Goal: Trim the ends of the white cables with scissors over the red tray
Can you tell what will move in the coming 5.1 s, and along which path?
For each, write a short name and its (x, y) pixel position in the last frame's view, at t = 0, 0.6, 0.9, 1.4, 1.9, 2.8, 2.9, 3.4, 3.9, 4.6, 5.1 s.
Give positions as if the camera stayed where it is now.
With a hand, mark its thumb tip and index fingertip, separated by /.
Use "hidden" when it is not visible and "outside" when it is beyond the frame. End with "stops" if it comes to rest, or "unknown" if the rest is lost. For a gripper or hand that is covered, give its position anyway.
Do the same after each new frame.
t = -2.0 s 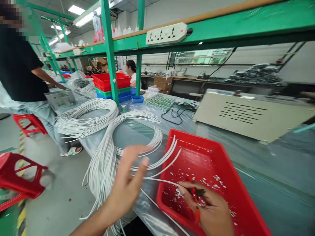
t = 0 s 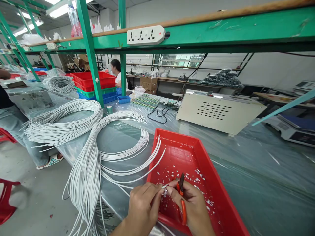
orange-handled scissors: (183, 196) (183, 196) (184, 206) (183, 206) (180, 212) (182, 218) (182, 217) (178, 219) (177, 221) (178, 205) (179, 201)
single white cable: (127, 187) (127, 185) (124, 182) (116, 182) (116, 182) (117, 182) (116, 182) (117, 183) (117, 183) (119, 185) (122, 188)
left hand: (161, 191)/(166, 191) (161, 192)/(167, 191) (157, 181)/(165, 184) (163, 198)/(167, 208) (154, 191)/(157, 197) (156, 203)/(161, 200) (155, 204)/(161, 200) (151, 203)/(160, 199) (153, 205)/(159, 202) (152, 199)/(162, 192) (159, 196)/(162, 201)
right hand: (166, 189)/(166, 188) (166, 192)/(168, 192) (173, 193)/(170, 195) (167, 194)/(165, 200) (187, 204)/(175, 206) (174, 212)/(175, 221) (172, 210)/(175, 221) (176, 219)/(163, 217) (180, 225)/(170, 227) (162, 205)/(167, 208) (162, 198)/(167, 197)

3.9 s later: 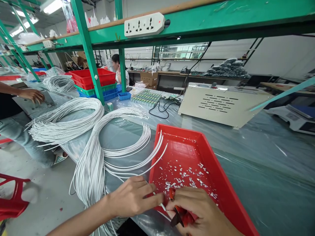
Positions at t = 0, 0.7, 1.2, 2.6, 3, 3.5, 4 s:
orange-handled scissors: (180, 214) (181, 199) (182, 195) (185, 199) (184, 194) (185, 193) (193, 193)
single white cable: (120, 179) (121, 181) (125, 183) (125, 186) (125, 186) (126, 185) (139, 181)
left hand: (156, 199)/(162, 196) (155, 194)/(165, 187) (162, 190)/(165, 195) (162, 185)/(169, 190) (164, 190)/(172, 194) (161, 189)/(170, 191) (161, 184)/(163, 176)
right hand: (184, 218)/(173, 220) (165, 199)/(170, 202) (164, 192)/(170, 191) (170, 185)/(168, 189) (165, 182)/(167, 189) (167, 184)/(168, 187) (171, 182)/(173, 183)

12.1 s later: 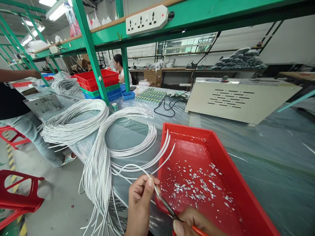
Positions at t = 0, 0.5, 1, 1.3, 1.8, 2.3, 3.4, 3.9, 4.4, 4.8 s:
orange-handled scissors: hidden hidden (191, 216) (190, 210) (182, 213) (182, 211) (206, 192) (194, 211) (191, 218) (202, 215)
single white cable: (135, 166) (136, 165) (138, 179) (140, 185) (140, 188) (140, 183) (145, 186) (146, 189) (146, 187) (146, 186)
left hand: (153, 177)/(159, 186) (154, 177)/(160, 186) (161, 184)/(163, 191) (166, 189)/(165, 192) (168, 190)/(168, 193) (167, 185)/(167, 195) (170, 186)/(174, 185) (175, 194)/(179, 195) (179, 203)/(178, 207) (181, 206)/(182, 214)

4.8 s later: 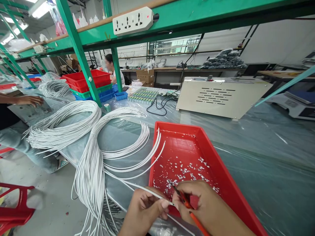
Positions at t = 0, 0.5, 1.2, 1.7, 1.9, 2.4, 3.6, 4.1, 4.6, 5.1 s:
orange-handled scissors: (188, 208) (188, 197) (183, 207) (180, 195) (176, 191) (185, 183) (174, 191) stops
single white cable: (137, 186) (129, 187) (127, 189) (128, 186) stops
left hand: (169, 201)/(171, 209) (165, 202)/(174, 199) (160, 190)/(165, 196) (161, 194)/(169, 202) (164, 196)/(174, 205) (161, 181)/(167, 193) (159, 177)/(165, 192) stops
right hand: (180, 206)/(185, 211) (172, 200)/(174, 203) (166, 189)/(165, 197) (159, 190)/(165, 194) (161, 186)/(164, 195) (166, 176)/(173, 181) (166, 180)/(176, 190) (166, 182)/(177, 191) (165, 186)/(177, 194) (164, 184)/(177, 193)

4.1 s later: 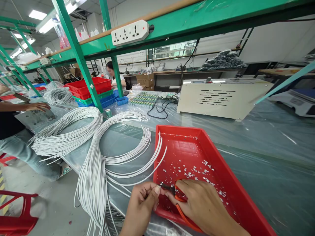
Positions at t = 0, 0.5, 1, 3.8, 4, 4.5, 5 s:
orange-handled scissors: (178, 198) (179, 198) (179, 198) (177, 208) (177, 210) (177, 209) (196, 197)
left hand: (160, 182)/(168, 199) (160, 182)/(167, 199) (160, 181)/(167, 198) (135, 192)/(139, 195) (140, 179)/(142, 182) (142, 176)/(142, 179) (140, 171)/(142, 173)
right hand: (168, 188)/(180, 197) (167, 192)/(181, 201) (167, 190)/(181, 200) (177, 203)/(166, 202) (180, 206)/(167, 204) (185, 209)/(168, 205) (191, 193)/(182, 192)

